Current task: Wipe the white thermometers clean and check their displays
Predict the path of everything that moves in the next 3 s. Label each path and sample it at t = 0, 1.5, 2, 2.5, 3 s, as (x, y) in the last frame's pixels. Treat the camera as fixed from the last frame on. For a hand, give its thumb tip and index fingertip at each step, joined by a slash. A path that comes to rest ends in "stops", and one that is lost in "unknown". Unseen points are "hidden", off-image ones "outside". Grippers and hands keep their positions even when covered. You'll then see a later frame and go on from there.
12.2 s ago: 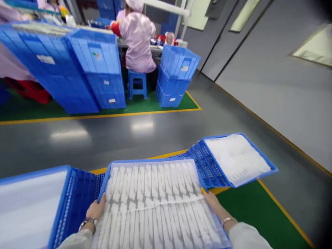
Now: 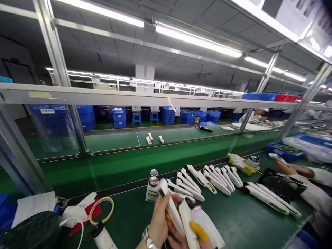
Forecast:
white thermometer: (172, 207) (159, 190) (160, 187) (161, 188) (160, 191)
left hand: (167, 193)/(171, 195) (155, 172)/(164, 172) (169, 181)/(165, 177) (170, 182)/(167, 177) (156, 173)/(162, 174)

